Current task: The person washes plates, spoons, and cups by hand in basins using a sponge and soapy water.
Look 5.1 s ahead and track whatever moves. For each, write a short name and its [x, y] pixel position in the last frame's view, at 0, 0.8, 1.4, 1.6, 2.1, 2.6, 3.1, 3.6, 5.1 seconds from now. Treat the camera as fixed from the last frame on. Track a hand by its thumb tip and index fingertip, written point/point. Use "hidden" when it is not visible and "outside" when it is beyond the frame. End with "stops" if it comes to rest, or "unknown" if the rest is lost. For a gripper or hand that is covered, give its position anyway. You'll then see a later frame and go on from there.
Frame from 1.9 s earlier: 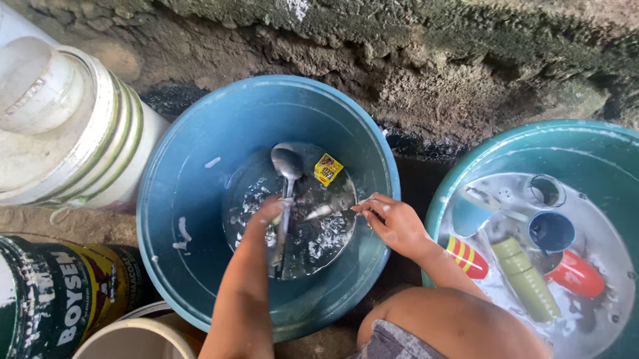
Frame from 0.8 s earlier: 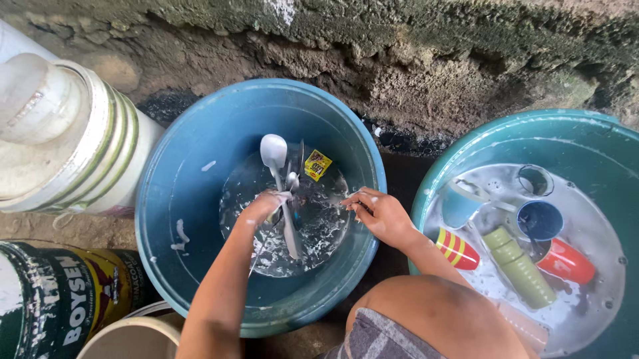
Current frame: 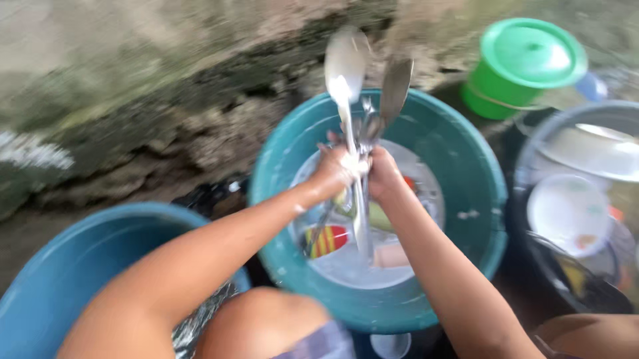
bunch of metal spoons: [357, 140] [414, 190] [424, 187] stops
yellow-green sponge: hidden hidden [360, 206] [363, 202] [413, 258] hidden hidden hidden [363, 138]
peach plastic cup: [389, 255] [389, 255] [389, 255] [389, 255] [389, 255] [389, 255] [389, 255] hidden [376, 199]
left hand: [361, 169]/[358, 170] [338, 221]/[340, 214] [355, 205]/[352, 206] [362, 201]/[364, 202] [400, 273]/[400, 260] [383, 349]/[382, 333] [386, 339]/[384, 331] [390, 340]/[389, 333] [362, 122]/[381, 116]
right hand: [361, 143]/[341, 139] [400, 231]/[400, 233] [381, 224]/[386, 230] [385, 226]/[386, 225] [398, 210]/[399, 209] [382, 203]/[382, 200] [383, 201]/[384, 202] [355, 236]/[356, 229] [383, 183]/[357, 193]

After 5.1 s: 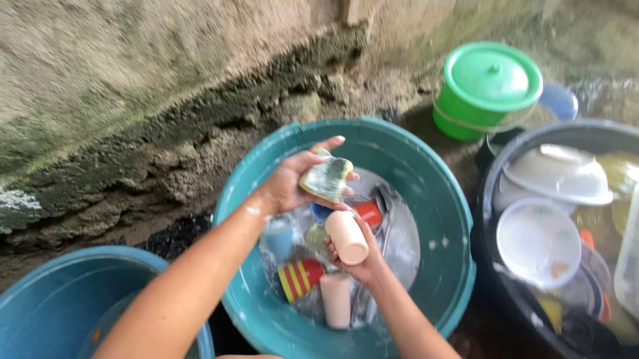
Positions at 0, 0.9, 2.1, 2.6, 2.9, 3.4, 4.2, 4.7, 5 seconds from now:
yellow-green sponge: [326, 178] [346, 186] [352, 159] [369, 165] [374, 215] [366, 241] [370, 197] [339, 148] [361, 184]
peach plastic cup: [346, 237] [359, 200] [334, 207] [377, 204] [392, 225] [365, 217] [364, 229] [369, 197] [369, 193]
left hand: [322, 164]/[343, 154] [356, 210]/[355, 191] [354, 149]/[356, 152] [366, 177]/[374, 165] [375, 251]/[380, 227] [377, 244]/[387, 223] [382, 208]/[375, 209] [358, 156]/[358, 152] [375, 195]/[372, 182]
right hand: [357, 216]/[330, 226] [368, 190]/[337, 185] [340, 204]/[328, 198] [397, 188]/[365, 197] [404, 191]/[374, 200] [378, 187]/[372, 198] [380, 196]/[351, 208] [382, 176]/[358, 178] [373, 180]/[351, 180]

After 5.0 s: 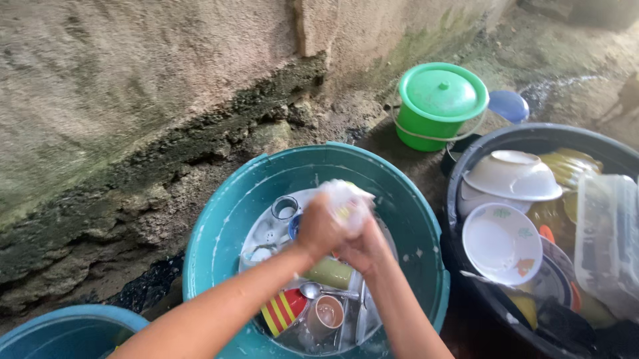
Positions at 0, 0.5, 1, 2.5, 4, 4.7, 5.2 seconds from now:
yellow-green sponge: [344, 206] [341, 202] [311, 187] [289, 210] [332, 212] [335, 226] [327, 203]
peach plastic cup: [353, 214] [354, 188] [344, 205] hidden hidden [562, 315] [562, 315]
white mug with blue interior: [297, 227] [297, 227] hidden [322, 239] [355, 216] [349, 200] [356, 233]
left hand: [359, 216]/[354, 203] [349, 205]/[341, 174] [321, 181]/[314, 189] [297, 199]/[296, 204] [346, 217]/[344, 207] [308, 188]/[334, 188] [340, 191]/[342, 202]
right hand: [355, 200]/[334, 202] [359, 202]/[343, 194] [336, 223]/[333, 217] [307, 262]/[325, 254] [352, 206]/[343, 207] [389, 198]/[375, 198] [362, 200]/[343, 208]

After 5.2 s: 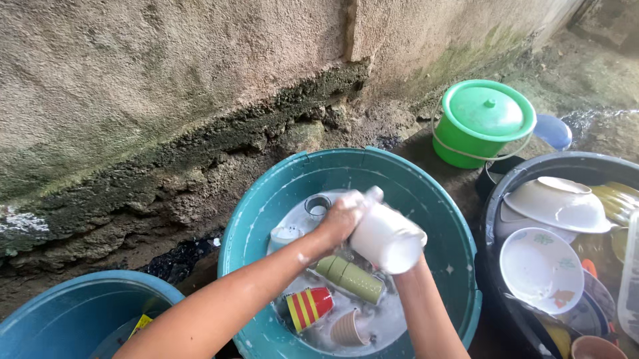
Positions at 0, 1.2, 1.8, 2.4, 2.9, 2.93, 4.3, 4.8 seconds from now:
yellow-green sponge: [357, 203] [376, 219] [389, 215] [375, 247] [378, 255] [373, 243] [377, 240] [379, 245]
white mug with blue interior: [386, 237] [391, 224] [389, 232] [381, 219] [384, 228] [383, 227] [391, 225] [381, 226]
left hand: [373, 194]/[372, 204] [397, 244]/[394, 230] [392, 230]/[406, 196] [384, 247]/[384, 237] [392, 264]/[387, 250] [394, 262]/[387, 250] [390, 258]/[385, 246] [404, 253]/[406, 222]
right hand: [392, 205]/[372, 210] [411, 215]/[384, 207] [404, 214]/[376, 213] [407, 202]/[387, 199] [411, 208]/[393, 206] [413, 208]/[395, 205] [413, 202]/[398, 201] [414, 212]/[398, 200]

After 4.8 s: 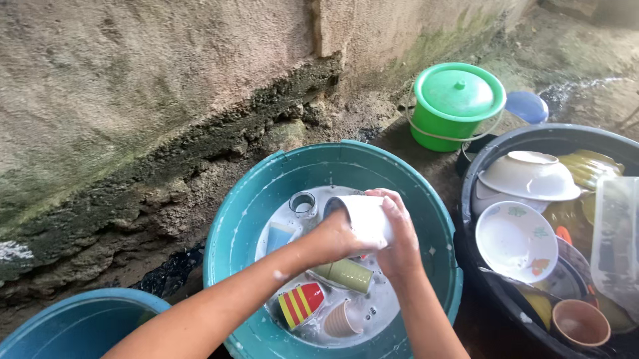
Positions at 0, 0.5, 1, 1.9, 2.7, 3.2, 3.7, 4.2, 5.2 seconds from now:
yellow-green sponge: [360, 240] [362, 245] [363, 250] [375, 203] [359, 226] [361, 223] [362, 220] [363, 218] hidden
white mug with blue interior: [359, 221] [365, 220] [363, 225] [410, 226] [377, 218] [371, 216] [354, 212] [386, 212] [278, 272]
olive green plastic cup: [351, 275] [351, 275] [351, 275] [351, 275] [351, 275] [351, 275] [351, 275] [351, 275] [329, 265]
olive green plastic cup: [321, 269] [321, 269] [321, 269] [321, 269] [321, 269] [321, 269] [321, 269] [321, 269] [314, 255]
left hand: [383, 245]/[384, 215] [383, 250]/[384, 215] [367, 260]/[365, 249] [389, 218]/[391, 201] [363, 234]/[369, 225] [365, 235]/[382, 210] [321, 227]/[331, 219] [354, 232]/[371, 218] [287, 254]/[278, 260]
right hand: [389, 204]/[375, 194] [391, 200]/[379, 194] [391, 200]/[376, 201] [427, 199]/[403, 194] [395, 201]/[374, 194] [387, 202]/[365, 194] [364, 215]/[346, 203] [394, 208]/[369, 197] [336, 286]/[346, 250]

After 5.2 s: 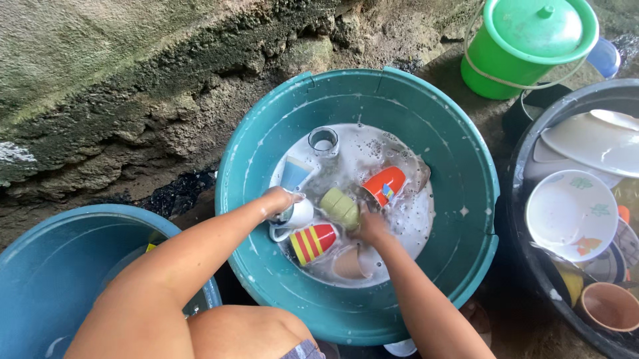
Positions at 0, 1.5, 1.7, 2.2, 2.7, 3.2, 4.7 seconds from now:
yellow-green sponge: hidden [384, 148] [378, 180] [390, 196] [378, 189] [365, 118] [381, 110]
white mug with blue interior: [295, 213] [315, 185] stops
olive green plastic cup: [346, 212] [399, 185] [405, 194] [394, 179] [398, 174] [383, 167] [364, 174]
olive green plastic cup: [332, 200] [359, 161] stops
left hand: [304, 196]/[294, 201] [374, 153]/[372, 138] [387, 191]/[391, 186] [402, 197]/[406, 187] [407, 189]/[412, 176] [373, 109]/[366, 109] [398, 105]/[394, 121]
right hand: [350, 232]/[365, 199] [400, 172]/[383, 177] [397, 167]/[374, 175] [408, 157]/[397, 163] [424, 153]/[414, 161] [395, 165]/[368, 163] [367, 190]/[363, 163]

